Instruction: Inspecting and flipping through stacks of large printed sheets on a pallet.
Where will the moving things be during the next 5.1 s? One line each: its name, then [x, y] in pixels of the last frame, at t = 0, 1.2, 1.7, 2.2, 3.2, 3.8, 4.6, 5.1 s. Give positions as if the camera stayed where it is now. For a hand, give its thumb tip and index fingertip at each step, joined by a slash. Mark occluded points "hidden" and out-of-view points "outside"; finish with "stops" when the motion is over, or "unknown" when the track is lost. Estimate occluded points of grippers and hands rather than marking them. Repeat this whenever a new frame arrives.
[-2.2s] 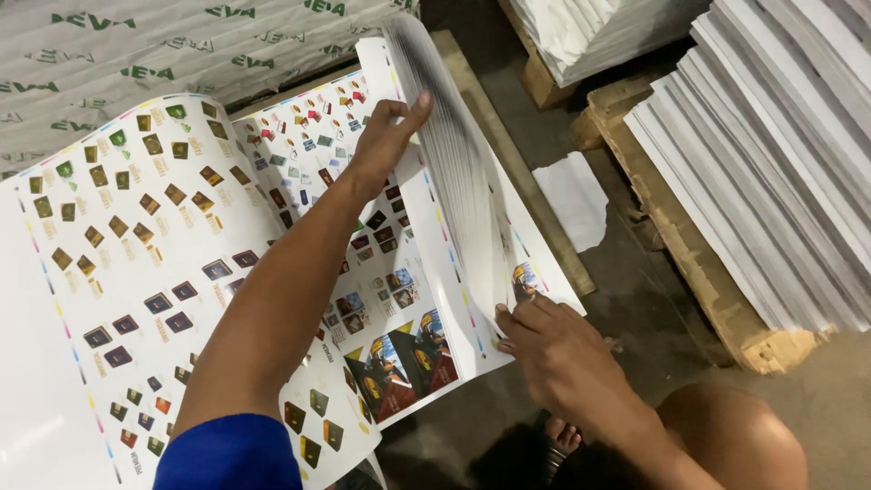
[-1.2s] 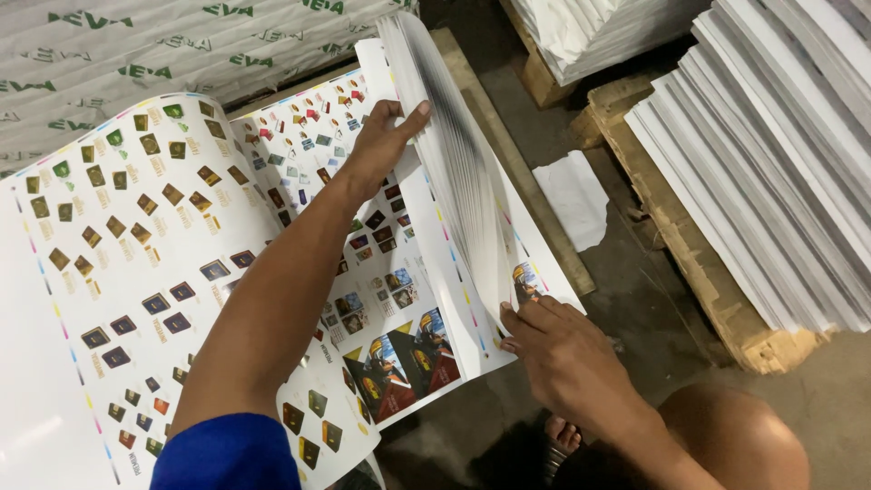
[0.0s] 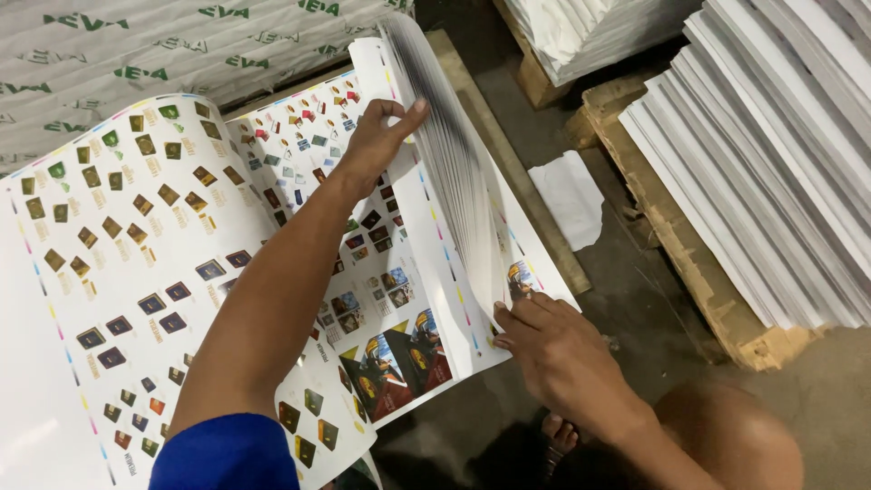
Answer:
left hand: [419, 106]/[407, 121] [417, 122]/[409, 113] [404, 131]/[408, 87] [414, 101]/[407, 111] [425, 113]/[409, 108] [412, 119]/[406, 109] [406, 107]/[415, 108] [412, 98]/[406, 122]
right hand: [501, 344]/[494, 317] [502, 343]/[497, 316] [528, 314]/[541, 295] [504, 346]/[493, 322] [503, 343]/[497, 317] [491, 351]/[490, 322] [510, 339]/[505, 318] [502, 346]/[497, 325]

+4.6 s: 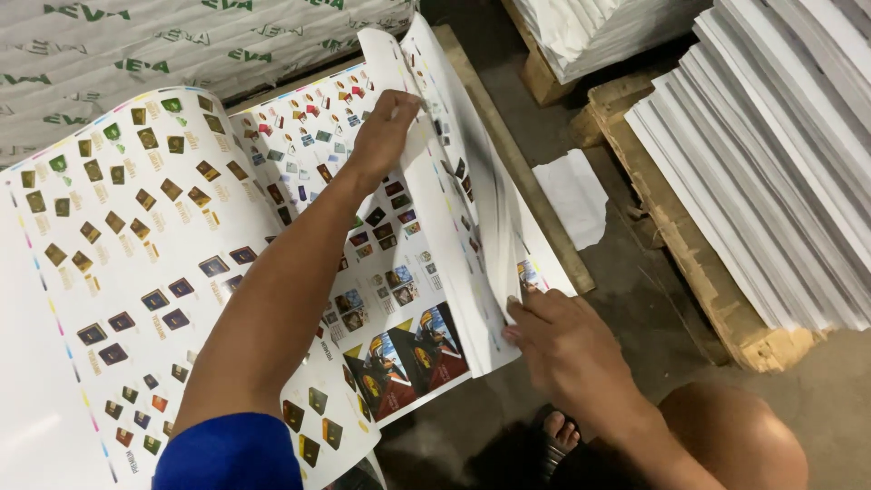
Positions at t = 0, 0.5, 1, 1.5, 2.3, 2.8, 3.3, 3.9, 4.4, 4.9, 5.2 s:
left hand: [409, 104]/[418, 105] [416, 95]/[409, 119] [429, 109]/[410, 114] [417, 130]/[396, 96] [419, 97]/[413, 118] [424, 105]/[410, 117] [419, 123]/[409, 111] [409, 111]/[423, 112] [424, 103]/[410, 124] [427, 106]/[410, 120] [422, 110]/[408, 120]

